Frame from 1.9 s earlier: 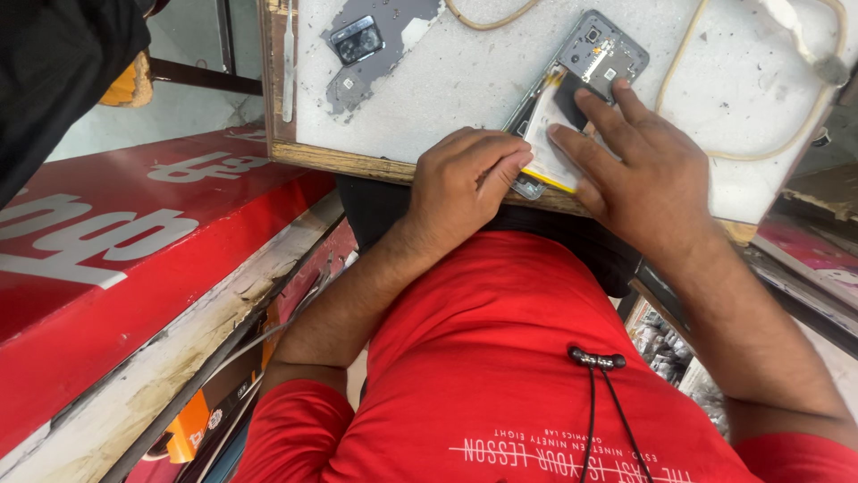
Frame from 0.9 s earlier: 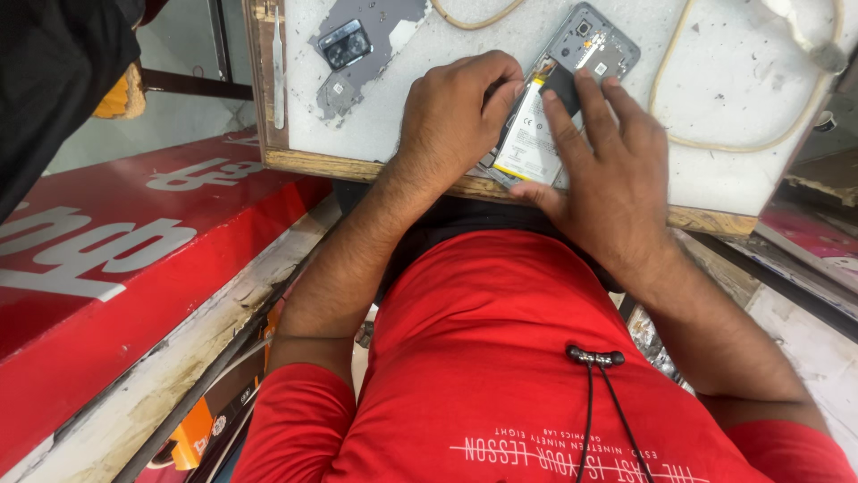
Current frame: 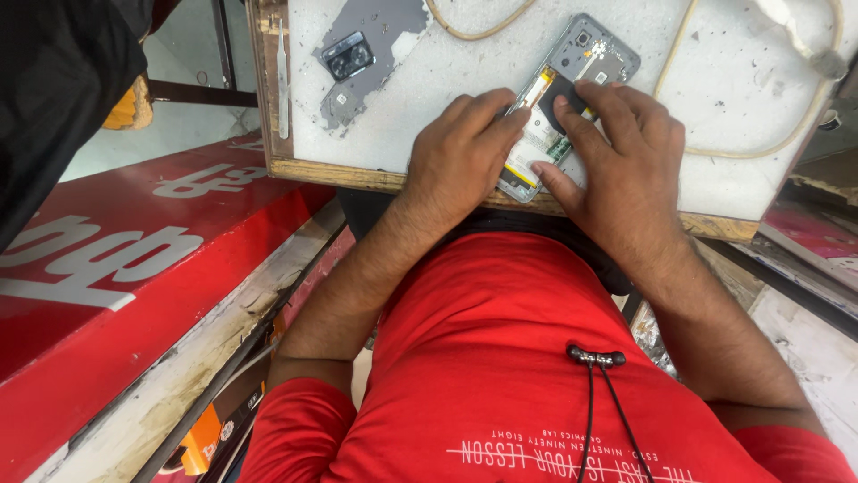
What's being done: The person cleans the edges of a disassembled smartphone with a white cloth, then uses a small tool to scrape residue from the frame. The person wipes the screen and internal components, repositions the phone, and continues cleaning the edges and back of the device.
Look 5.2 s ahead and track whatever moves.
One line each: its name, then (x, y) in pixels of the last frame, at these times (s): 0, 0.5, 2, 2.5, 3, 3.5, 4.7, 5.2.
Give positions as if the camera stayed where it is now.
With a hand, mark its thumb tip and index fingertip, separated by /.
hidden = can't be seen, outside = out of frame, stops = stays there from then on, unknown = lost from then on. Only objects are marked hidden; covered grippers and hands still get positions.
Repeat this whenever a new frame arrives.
gray disassembled smartphone: (560, 107) (555, 110) (551, 95) (554, 103) (563, 103) (559, 82) (559, 105) (558, 113)
white phone battery with yellow edges: (544, 129) (540, 130) (530, 109) (530, 117) (539, 118) (536, 97) (542, 110) (540, 118)
left hand: (517, 134)/(523, 108) (518, 151)/(520, 102) (485, 126)/(484, 92) (502, 128)/(532, 90) (499, 129)/(532, 82) (520, 175)/(532, 81) (498, 172)/(536, 99) (495, 170)/(534, 102)
right hand: (536, 175)/(563, 109) (567, 148)/(566, 114) (537, 141)/(555, 82) (542, 147)/(557, 84) (550, 148)/(554, 85) (546, 146)/(552, 85) (650, 84)/(646, 42) (643, 93)/(637, 49)

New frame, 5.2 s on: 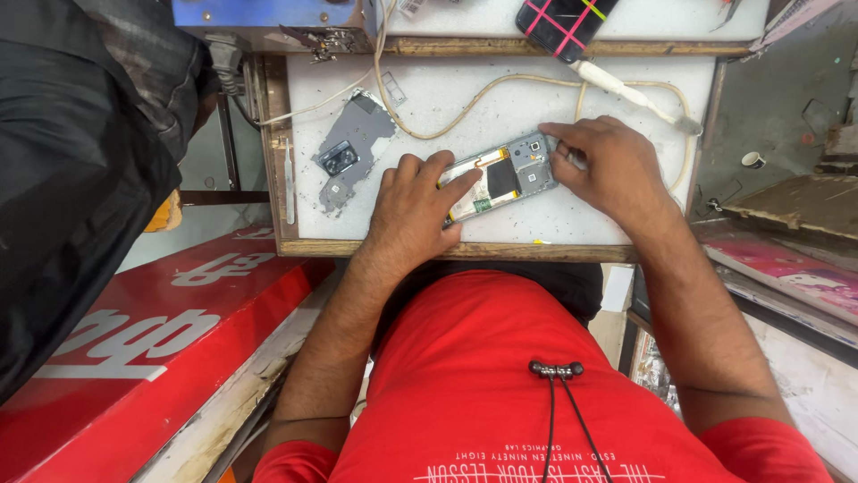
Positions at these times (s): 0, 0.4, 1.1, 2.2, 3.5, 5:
right hand: (555, 157)/(544, 127) (553, 157)/(541, 128) (554, 165)/(539, 129) (554, 157)/(543, 129) (576, 134)/(584, 141) (558, 153)/(552, 120)

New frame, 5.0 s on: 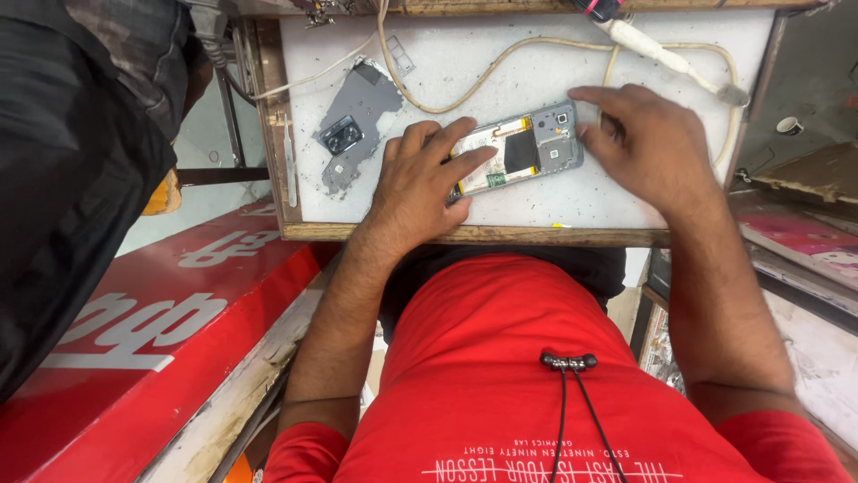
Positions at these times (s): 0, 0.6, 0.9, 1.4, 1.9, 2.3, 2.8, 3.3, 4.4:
gray disassembled smartphone: (513, 150) (507, 151) (509, 151) (508, 151) (504, 156) (509, 150) (517, 156) (530, 184) (518, 211)
left hand: (464, 203)/(488, 152) (459, 202)/(481, 155) (460, 202)/(483, 157) (458, 202)/(481, 156) (451, 198)/(425, 149) (465, 172)/(428, 115) (486, 188)/(477, 124) (479, 186)/(488, 176) (484, 248)/(496, 212)
right hand: (579, 132)/(575, 94) (573, 138)/(570, 101) (575, 137)/(577, 104) (580, 135)/(572, 99) (578, 152)/(586, 122) (559, 181)/(585, 115) (613, 142)/(598, 131) (553, 195)/(555, 175) (537, 205)/(528, 194)

